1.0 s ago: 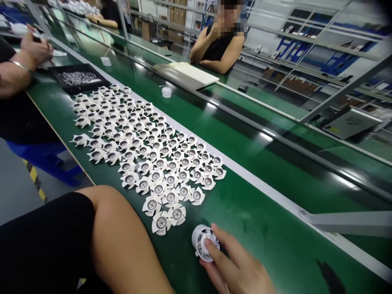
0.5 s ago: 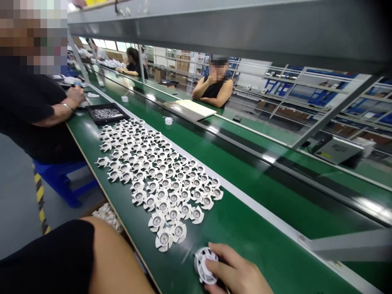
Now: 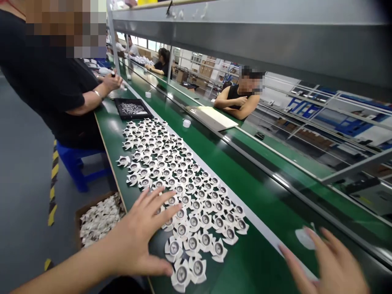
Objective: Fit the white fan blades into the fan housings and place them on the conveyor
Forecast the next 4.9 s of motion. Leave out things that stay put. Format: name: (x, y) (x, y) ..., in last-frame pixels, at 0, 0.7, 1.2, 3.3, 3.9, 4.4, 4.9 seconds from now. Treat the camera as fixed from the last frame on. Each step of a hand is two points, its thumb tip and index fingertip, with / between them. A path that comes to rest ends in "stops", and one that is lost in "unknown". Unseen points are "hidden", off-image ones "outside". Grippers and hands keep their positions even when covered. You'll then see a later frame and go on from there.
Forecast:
white fan housing with wire: hidden hidden outside outside (291, 230) (285, 231) (283, 233)
batch of white fan blades: (199, 225) (204, 236) (240, 284) (244, 268) stops
left hand: (169, 274)/(182, 207) (201, 276)/(203, 209) outside/(235, 246) (265, 237)/(273, 234) (275, 225)/(277, 226) stops
right hand: (283, 246)/(297, 223) (206, 212)/(205, 186) (241, 250)/(239, 218) (337, 280)/(349, 273) (289, 238)/(294, 241) (273, 242)/(269, 232) (271, 239)/(268, 231)

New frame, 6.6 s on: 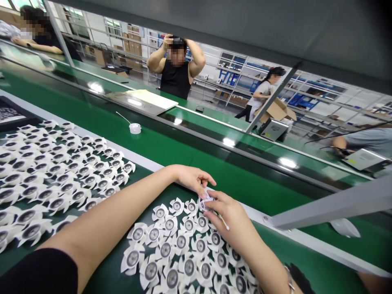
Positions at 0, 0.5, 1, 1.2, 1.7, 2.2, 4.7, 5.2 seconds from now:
white fan housing with wire: (206, 201) (206, 204) (207, 207) (209, 203) (211, 204) (241, 190) hidden hidden
white fan housing with wire: (345, 228) (345, 228) (345, 228) (345, 228) (345, 228) (345, 228) (208, 168) (192, 161)
left hand: (204, 200)/(216, 187) (205, 202)/(216, 181) (205, 202)/(214, 182) (204, 202)/(215, 180) (204, 200)/(210, 180) (211, 187)/(208, 176) unknown
right hand: (208, 210)/(201, 207) (204, 209)/(200, 207) (203, 209)/(201, 207) (207, 208)/(202, 205) (204, 212)/(200, 206) (231, 191)/(229, 185) (237, 188)/(234, 190) (220, 190)/(218, 187)

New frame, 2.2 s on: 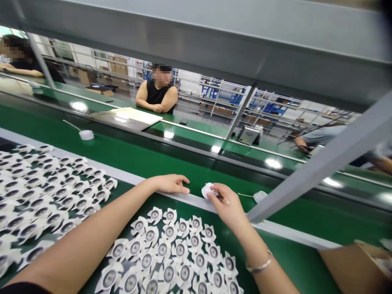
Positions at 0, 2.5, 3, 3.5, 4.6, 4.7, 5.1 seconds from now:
white fan housing with wire: (209, 191) hidden hidden (142, 161) stops
white fan housing with wire: (261, 197) (192, 177) (178, 172) (178, 172) (194, 196) (193, 198) (190, 202)
right hand: (208, 194)/(207, 189) (214, 191)/(212, 194) (199, 195)/(198, 193) (207, 192)/(202, 192) (196, 206)/(195, 195) (195, 206)/(195, 198) (188, 211)/(190, 206)

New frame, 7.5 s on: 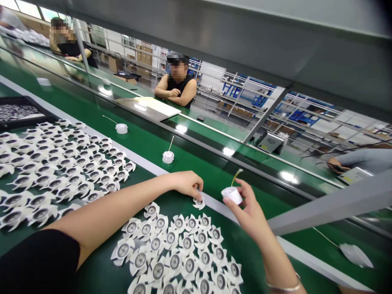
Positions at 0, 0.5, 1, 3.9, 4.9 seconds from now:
white fan housing with wire: (232, 196) (202, 203) (199, 204) (165, 153) (165, 153)
white fan housing with wire: (355, 256) (355, 256) (355, 256) (284, 213) (207, 214)
left hand: (202, 203)/(200, 193) (204, 194)/(202, 192) (198, 203)/(201, 195) (206, 226)/(215, 223) (206, 212)/(211, 204)
right hand: (227, 199)/(232, 185) (199, 209)/(199, 203) (199, 212)/(198, 205) (257, 214)/(268, 214) (209, 224)/(205, 221)

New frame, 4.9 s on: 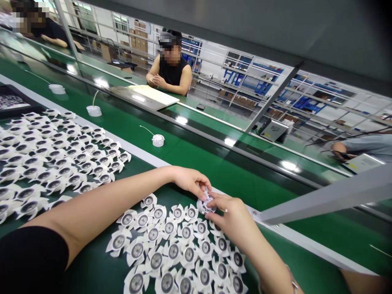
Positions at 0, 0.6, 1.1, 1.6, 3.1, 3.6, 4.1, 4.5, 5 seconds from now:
white fan housing with wire: (206, 203) (219, 197) (167, 137) stops
white fan housing with wire: hidden outside outside outside hidden hidden hidden (237, 212) (209, 201)
left hand: (205, 202)/(211, 193) (204, 189)/(210, 184) (203, 189)/(209, 183) (203, 190)/(209, 184) (199, 205)/(211, 192) (199, 204)/(211, 192) (200, 203)/(212, 192) (196, 205)/(211, 192) (198, 200)/(210, 190)
right hand: (208, 214)/(204, 210) (214, 204)/(212, 192) (218, 215)/(214, 215) (218, 222)/(213, 202) unknown

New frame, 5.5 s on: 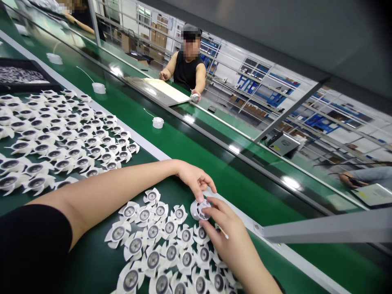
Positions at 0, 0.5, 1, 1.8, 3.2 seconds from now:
white fan housing with wire: (200, 209) (200, 209) (232, 190) stops
left hand: (197, 204)/(216, 196) (196, 205)/(213, 196) (202, 198)/(212, 187) stops
right hand: (205, 220)/(201, 212) (201, 217)/(198, 213) (230, 202)/(239, 185) (216, 221)/(211, 221) (217, 220)/(212, 223)

